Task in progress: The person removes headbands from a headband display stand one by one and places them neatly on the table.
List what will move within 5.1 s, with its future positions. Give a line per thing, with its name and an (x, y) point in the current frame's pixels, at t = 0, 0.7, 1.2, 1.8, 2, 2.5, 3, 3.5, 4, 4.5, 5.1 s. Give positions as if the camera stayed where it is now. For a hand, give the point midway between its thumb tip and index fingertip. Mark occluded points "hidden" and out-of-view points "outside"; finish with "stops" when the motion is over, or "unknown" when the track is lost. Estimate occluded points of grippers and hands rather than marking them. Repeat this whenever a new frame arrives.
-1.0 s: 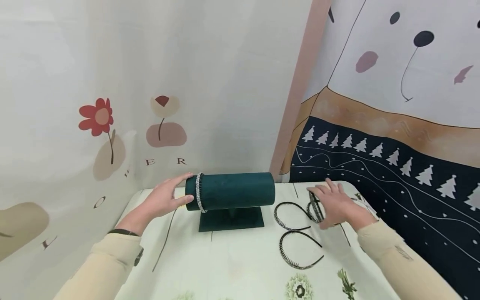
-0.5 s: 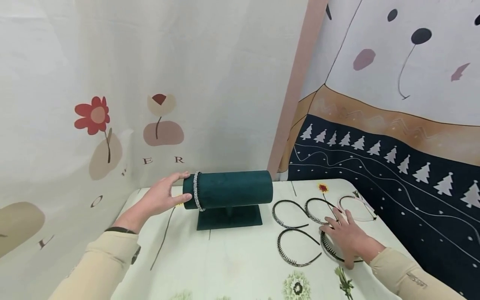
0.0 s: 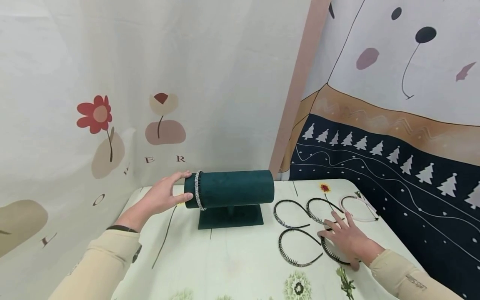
silver rhinestone headband: (197, 191) (197, 191) (197, 191) (195, 190) (197, 191) (201, 189) (237, 186) (249, 187) (266, 187) (266, 187) (272, 186)
right hand: (331, 252) (324, 246) (274, 190) (188, 192) (189, 187) (193, 188) (225, 183) (238, 185) (255, 187) (256, 185) (260, 184)

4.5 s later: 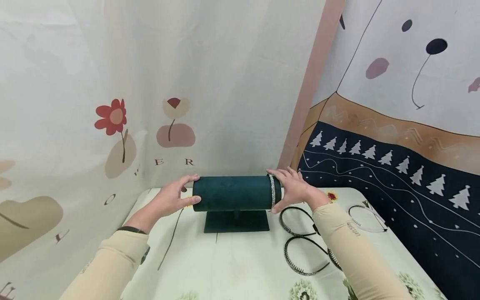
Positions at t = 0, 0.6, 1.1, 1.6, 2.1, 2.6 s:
silver rhinestone headband: (273, 192) (279, 191) (294, 194) (349, 221) (378, 251) (377, 254)
right hand: (263, 190) (267, 189) (285, 191) (338, 222) (379, 254) (378, 259)

